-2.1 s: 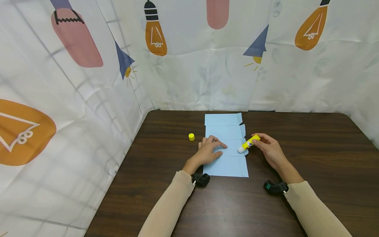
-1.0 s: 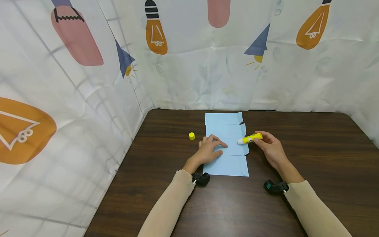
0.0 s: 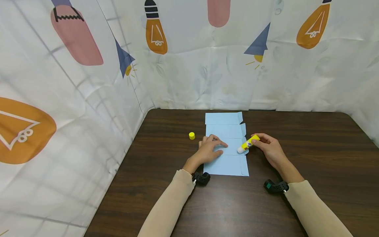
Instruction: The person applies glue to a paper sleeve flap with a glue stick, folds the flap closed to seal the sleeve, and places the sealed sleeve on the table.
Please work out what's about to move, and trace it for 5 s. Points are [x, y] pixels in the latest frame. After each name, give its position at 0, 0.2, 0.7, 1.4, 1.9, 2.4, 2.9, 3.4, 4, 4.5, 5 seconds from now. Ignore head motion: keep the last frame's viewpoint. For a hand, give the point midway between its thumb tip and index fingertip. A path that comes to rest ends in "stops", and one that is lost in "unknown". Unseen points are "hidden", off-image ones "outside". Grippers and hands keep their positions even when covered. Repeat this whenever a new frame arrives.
yellow glue stick: [248, 144] [248, 144] [249, 143] [256, 135] [259, 133] stops
left hand: [221, 150] [221, 150] [221, 150] [222, 151] [228, 149] [235, 145] [244, 143] [245, 146] [245, 146] [240, 147] [238, 148]
right hand: [248, 139] [247, 140] [249, 138] [258, 134] [262, 133] [263, 133] [264, 132] stops

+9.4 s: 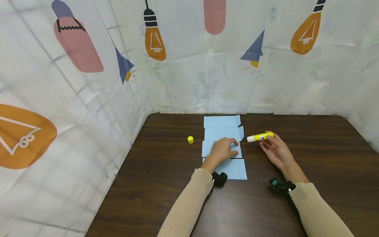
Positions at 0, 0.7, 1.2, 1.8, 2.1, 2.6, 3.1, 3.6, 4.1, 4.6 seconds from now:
left hand: [234, 149] [233, 147] [233, 146] [233, 150] [233, 148] [231, 147] [232, 149] [227, 143] [222, 139] [222, 141]

